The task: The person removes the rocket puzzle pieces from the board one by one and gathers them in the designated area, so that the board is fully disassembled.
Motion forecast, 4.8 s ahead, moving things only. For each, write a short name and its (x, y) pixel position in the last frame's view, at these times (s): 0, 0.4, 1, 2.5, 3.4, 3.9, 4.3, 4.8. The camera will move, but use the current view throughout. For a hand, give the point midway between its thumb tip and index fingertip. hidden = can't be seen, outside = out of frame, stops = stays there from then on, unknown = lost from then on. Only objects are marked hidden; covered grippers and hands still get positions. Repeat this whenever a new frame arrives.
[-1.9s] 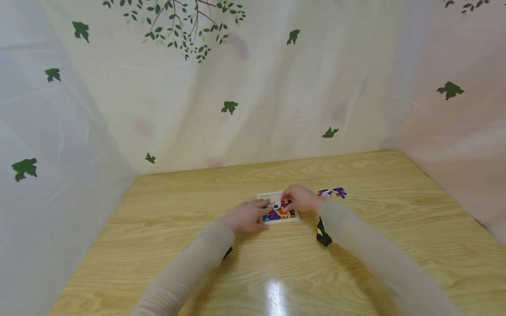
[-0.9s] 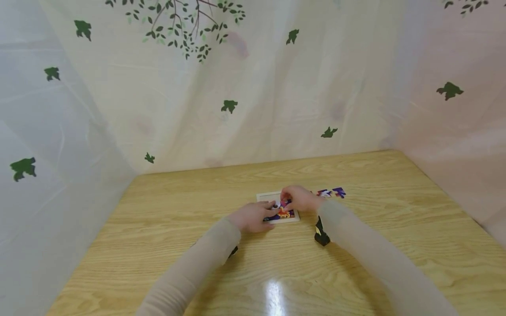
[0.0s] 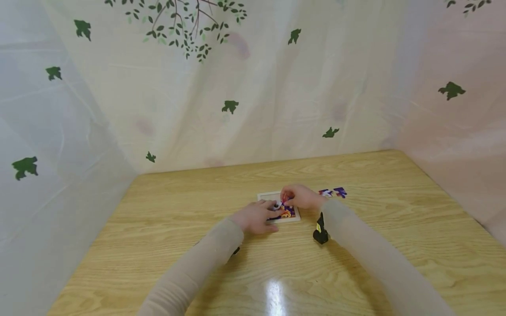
red and purple puzzle piece: (287, 203) (287, 202) (290, 196) (343, 198) (347, 206) stops
right hand: (284, 202) (284, 199) (283, 194) (339, 198) (346, 203) stops

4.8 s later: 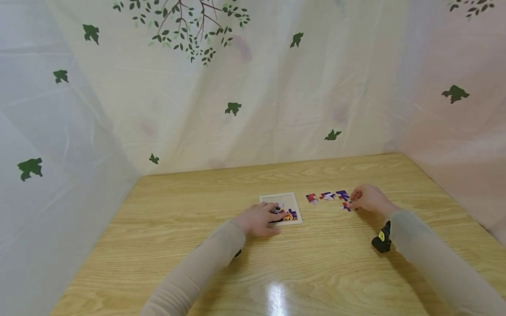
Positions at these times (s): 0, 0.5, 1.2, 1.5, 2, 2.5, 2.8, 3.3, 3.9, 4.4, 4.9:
left hand: (285, 222) (285, 222) (285, 222) (284, 220) (277, 219) (272, 219) stops
right hand: (349, 205) (348, 201) (329, 200) (319, 201) (298, 202) (283, 205) (279, 206) stops

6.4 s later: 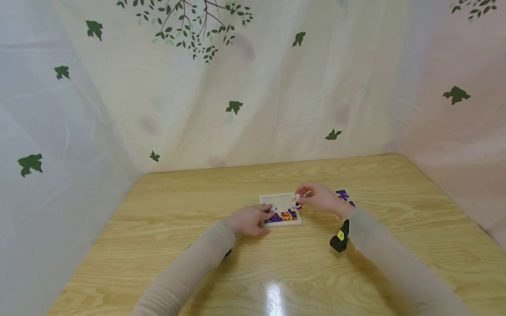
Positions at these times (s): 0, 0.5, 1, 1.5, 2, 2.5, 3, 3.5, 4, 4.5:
white puzzle piece with rocket window: (296, 202) (312, 203) (329, 207) (336, 211) (335, 210) (335, 210) (334, 210) (334, 210) (333, 207) (333, 206)
right hand: (297, 198) (313, 197) (327, 204) (334, 207) (333, 207) (332, 207) (331, 207) (332, 206) (331, 203) (329, 203)

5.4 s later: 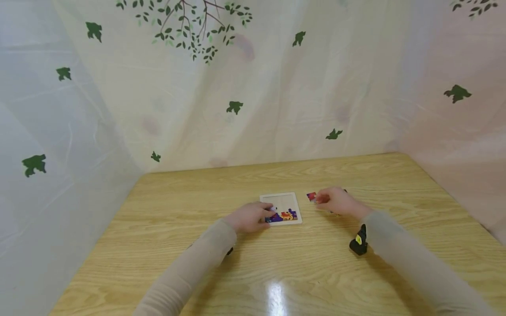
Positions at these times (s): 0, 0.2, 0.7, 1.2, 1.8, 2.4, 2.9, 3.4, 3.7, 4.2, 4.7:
right hand: (316, 204) (310, 205) (296, 207) (285, 206) (274, 205) (272, 206) stops

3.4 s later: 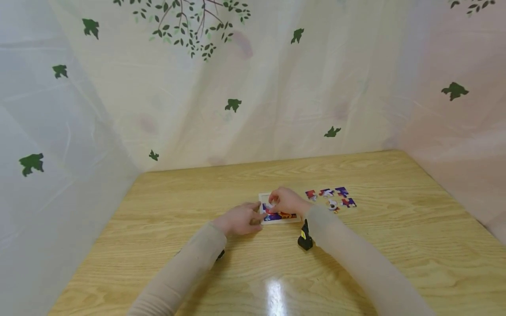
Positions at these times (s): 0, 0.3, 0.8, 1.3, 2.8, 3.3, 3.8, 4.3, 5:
purple and white puzzle piece: (268, 207) (268, 208) (268, 207) (268, 207) (268, 205) (268, 206) (267, 204) (268, 203) (284, 199)
right hand: (270, 208) (270, 208) (270, 207) (270, 207) (270, 204) (270, 202) (270, 200) (271, 198) (286, 198)

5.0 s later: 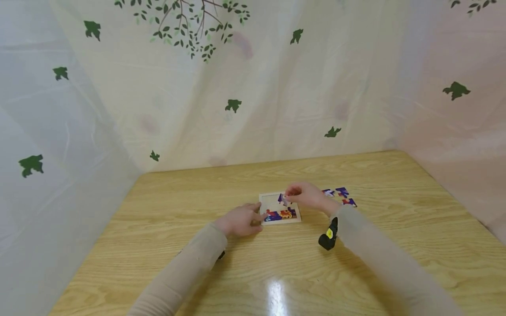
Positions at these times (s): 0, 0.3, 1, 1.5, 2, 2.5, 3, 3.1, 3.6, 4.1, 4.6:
purple and white puzzle piece: (284, 199) (291, 199) (305, 195) (313, 193) (318, 195) (319, 201) stops
right hand: (286, 199) (292, 198) (308, 195) (315, 192) (320, 193) (319, 200) stops

